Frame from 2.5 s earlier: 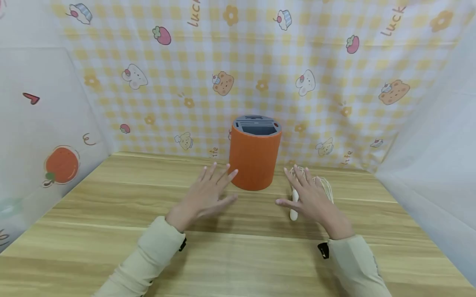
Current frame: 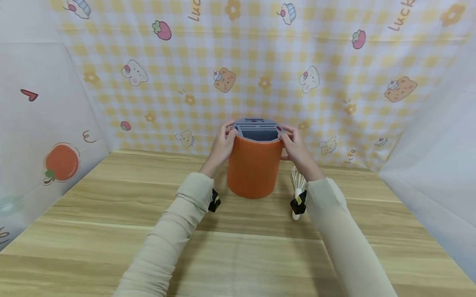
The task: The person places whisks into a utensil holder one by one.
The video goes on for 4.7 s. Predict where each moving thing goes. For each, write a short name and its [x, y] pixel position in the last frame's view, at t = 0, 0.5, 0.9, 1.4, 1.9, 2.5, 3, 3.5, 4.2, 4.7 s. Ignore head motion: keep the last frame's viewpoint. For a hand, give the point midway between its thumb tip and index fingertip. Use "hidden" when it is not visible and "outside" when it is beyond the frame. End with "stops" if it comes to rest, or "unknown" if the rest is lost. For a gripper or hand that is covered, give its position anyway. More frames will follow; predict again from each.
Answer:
orange utensil holder with gray top: [255, 158] [253, 165] [253, 170] [253, 176] [252, 183] [250, 192] stops
left hand: [231, 124] [229, 129] [228, 134] [226, 140] [223, 148] [218, 155] stops
right hand: [279, 130] [280, 135] [281, 139] [282, 146] [282, 153] [282, 161] [281, 163] [293, 160] [335, 184] [334, 210]

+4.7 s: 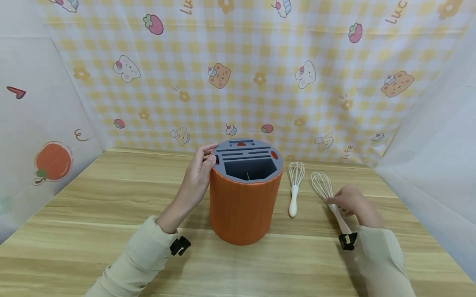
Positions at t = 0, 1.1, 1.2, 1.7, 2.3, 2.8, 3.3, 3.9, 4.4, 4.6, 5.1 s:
white whisk: [332, 203] [337, 194] [339, 190] [347, 174] [356, 161] [351, 152] [337, 150] [298, 162] [286, 168] [284, 167] [257, 166]
right hand: [330, 206] [334, 198] [335, 194] [340, 174] [352, 156] [347, 149] [331, 146] [289, 159] [277, 166] [273, 165] [249, 171]

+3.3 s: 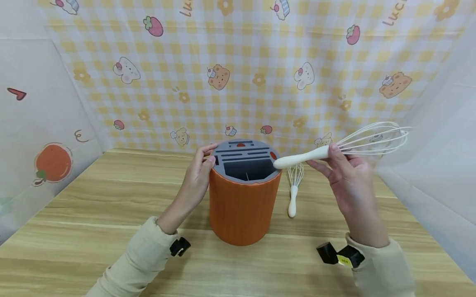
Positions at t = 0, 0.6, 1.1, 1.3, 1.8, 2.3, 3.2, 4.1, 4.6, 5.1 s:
white whisk: [335, 150] [298, 162] [286, 168] [283, 167] [256, 167] [247, 167] [239, 165] stops
right hand: [329, 147] [288, 160] [276, 167] [272, 166] [248, 171] [242, 171] [247, 163] [292, 146] [294, 162] [293, 186]

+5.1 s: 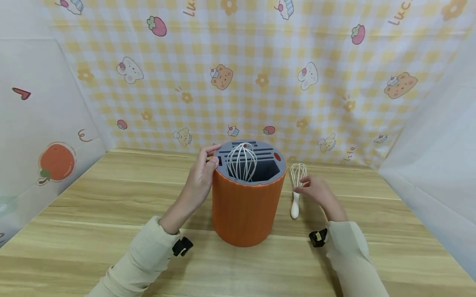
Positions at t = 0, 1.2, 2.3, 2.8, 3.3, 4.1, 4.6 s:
white whisk: [297, 191] [303, 192] [321, 145] [324, 138] [299, 139] [267, 164] [259, 157]
right hand: [296, 187] [298, 194] [318, 149] [321, 141] [288, 147] [271, 173] [260, 174]

